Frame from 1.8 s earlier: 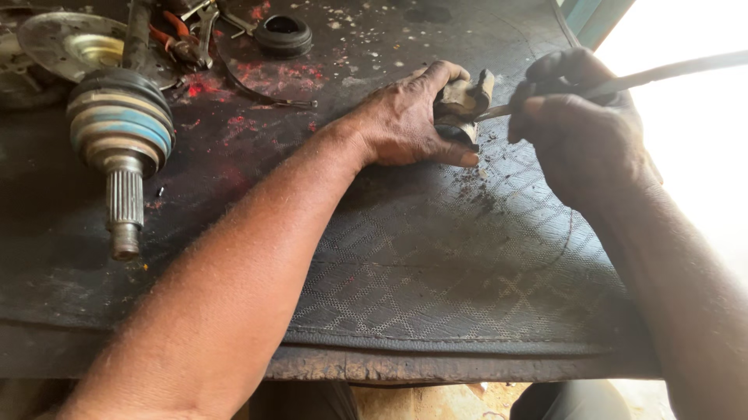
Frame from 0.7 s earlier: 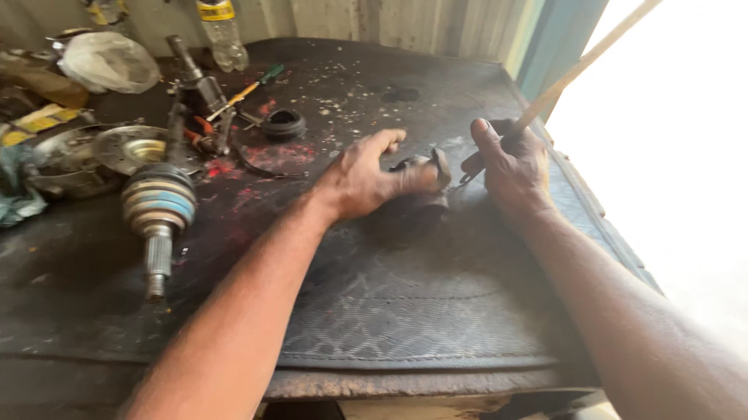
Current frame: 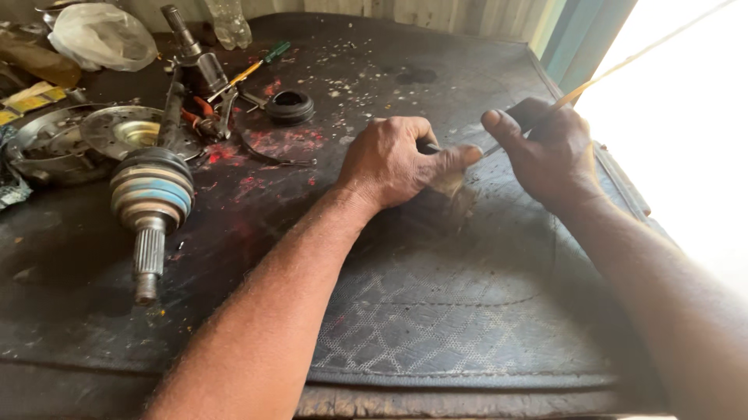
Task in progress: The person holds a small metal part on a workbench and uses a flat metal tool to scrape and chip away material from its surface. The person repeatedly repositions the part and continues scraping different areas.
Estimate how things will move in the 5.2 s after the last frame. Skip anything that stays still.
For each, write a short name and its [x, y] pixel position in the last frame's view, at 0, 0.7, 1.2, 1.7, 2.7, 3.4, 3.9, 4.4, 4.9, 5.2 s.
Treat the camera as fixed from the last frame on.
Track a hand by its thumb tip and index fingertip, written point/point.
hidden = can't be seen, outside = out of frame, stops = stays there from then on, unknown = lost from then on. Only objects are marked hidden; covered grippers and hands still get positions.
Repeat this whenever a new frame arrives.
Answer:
small grimy metal bracket: [439, 189] [443, 192] [457, 195] [455, 199] [427, 192] [426, 190] [427, 186] [433, 185] [433, 186] [437, 191]
long flat metal blade: [573, 96] [587, 154] [564, 114] [579, 137] [619, 196] [548, 256] [557, 247] [568, 243] [565, 250] [580, 234]
left hand: [478, 158]/[425, 167] [474, 141]/[415, 164] [474, 134]/[436, 145] [457, 158]/[422, 172] [420, 135]/[422, 153] [408, 119]/[431, 161] [416, 111]/[444, 156] [423, 110]/[453, 156] [426, 113]/[453, 157] [427, 117]/[452, 157]
right hand: [488, 117]/[507, 126] [496, 112]/[515, 118] [514, 108]/[538, 106] unknown

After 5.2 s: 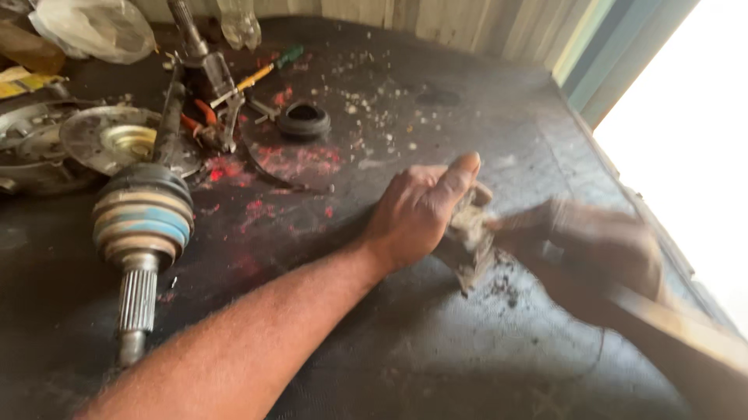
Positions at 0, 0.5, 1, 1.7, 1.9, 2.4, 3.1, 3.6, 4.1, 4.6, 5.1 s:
long flat metal blade: [631, 303] [631, 315] [632, 319] [637, 319] [661, 256] [619, 297] [636, 303] [606, 333] [626, 318] [629, 329] [623, 310]
left hand: [468, 160]/[482, 198] [468, 163]/[479, 206] [466, 161]/[468, 205] [470, 164]/[470, 198] [466, 163]/[459, 205] [464, 161]/[453, 197] [470, 169]/[465, 187] [470, 166]/[458, 189] [471, 174]/[462, 186] [468, 171]/[461, 185] [475, 175]/[462, 183]
right hand: [498, 246]/[500, 236] [501, 250]/[502, 246] [506, 252]/[504, 245] [517, 244]/[518, 235] [545, 213]/[546, 201] [509, 236]/[507, 224] [515, 239]/[518, 230] [513, 241]/[513, 237] [509, 233]/[515, 230] [513, 236]/[519, 231] [505, 228]/[515, 227]

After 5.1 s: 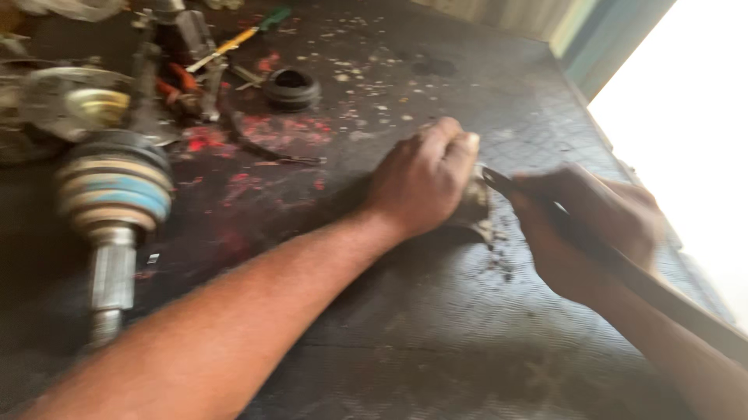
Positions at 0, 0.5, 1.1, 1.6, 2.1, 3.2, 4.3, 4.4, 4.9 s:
small grimy metal bracket: [473, 203] [473, 200] [469, 196] [471, 197] [471, 196] [471, 191] [481, 213] stops
long flat metal blade: [625, 271] [663, 232] [624, 278] [616, 270] [653, 239] [633, 262] [666, 246] [663, 252] [657, 243]
left hand: [475, 141]/[460, 150] [465, 129]/[454, 156] [457, 129]/[457, 151] [458, 131]/[456, 155] [460, 131]/[454, 162] [471, 139]/[453, 159] [483, 150]/[463, 174] [483, 149]/[466, 171] [484, 150]/[467, 167]
right hand: [507, 193]/[517, 191] [558, 169]/[554, 168] [510, 198]/[511, 182] [511, 192]/[512, 177] [535, 188]/[534, 173] [529, 220]/[522, 214] [541, 219]/[537, 218] [538, 221]/[535, 221] [528, 230]/[523, 225]

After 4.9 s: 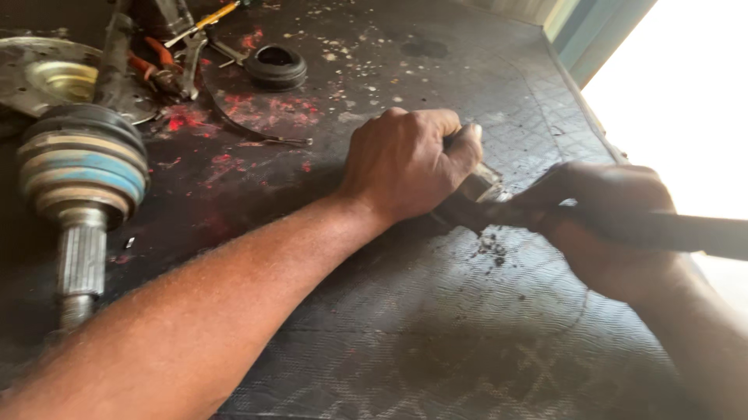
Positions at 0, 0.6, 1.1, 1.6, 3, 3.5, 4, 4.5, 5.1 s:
long flat metal blade: [649, 229] [648, 211] [677, 210] [664, 218] [657, 221] [643, 242] [645, 216] [642, 241] [593, 307]
left hand: [477, 133]/[459, 151] [478, 129]/[453, 154] [497, 138]/[459, 124] [501, 144]/[461, 128] [500, 143]/[463, 127] [497, 139]/[462, 125] [498, 140]/[461, 127] [496, 140]/[460, 132] [495, 135]/[455, 135]
right hand: [519, 216]/[515, 211] [527, 203]/[528, 199] [561, 171]/[547, 180] [532, 187]/[534, 186] [519, 203]/[517, 201] [524, 208]/[513, 203] [523, 204]/[523, 204] [512, 211]/[516, 212] [473, 226]/[478, 219]

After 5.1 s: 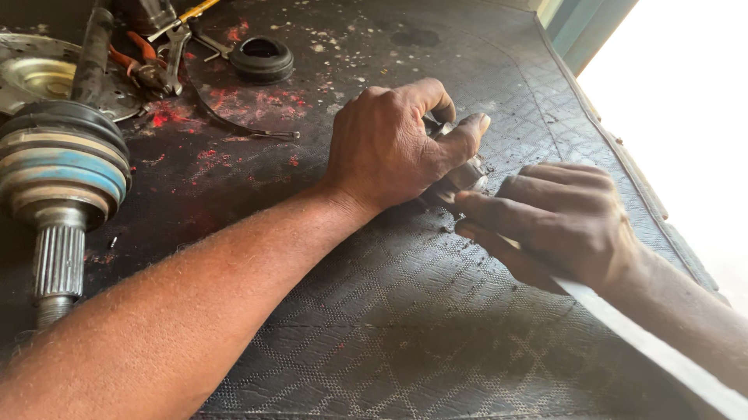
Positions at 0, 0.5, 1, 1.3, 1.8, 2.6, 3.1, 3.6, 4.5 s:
long flat metal blade: [582, 295] [572, 299] [561, 296] [563, 304] [568, 302] [569, 311] [561, 317] [586, 298] [567, 319]
right hand: [462, 217]/[467, 210] [453, 218]/[455, 208] [447, 218]/[448, 202] [448, 213]/[448, 202] [460, 215]/[466, 217] [469, 219]/[480, 224] [456, 230]/[472, 226] [468, 214]/[479, 223] [458, 232]/[481, 248]

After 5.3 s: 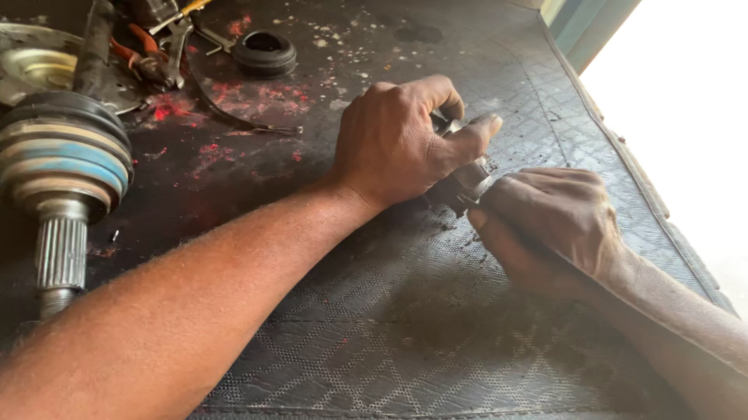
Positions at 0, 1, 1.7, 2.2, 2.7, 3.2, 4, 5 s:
small grimy metal bracket: [465, 176] [464, 177] [464, 175] [461, 177] [461, 173] [460, 171] [461, 174] [452, 160]
long flat metal blade: [608, 289] [601, 262] [601, 270] [619, 269] [599, 254] [610, 260] [611, 269] [594, 248]
left hand: [492, 126]/[451, 125] [492, 125]/[452, 123] [494, 125]/[453, 122] [489, 124]/[450, 125] [490, 124]/[450, 123] [488, 120]/[449, 124] [486, 121]/[448, 126] [458, 102]/[433, 130]
right hand: [480, 213]/[501, 225] [471, 213]/[493, 225] [470, 210]/[495, 223] [473, 203]/[494, 217] [469, 209]/[484, 217] [472, 198]/[499, 221] [474, 204]/[495, 221] [465, 204]/[483, 218]

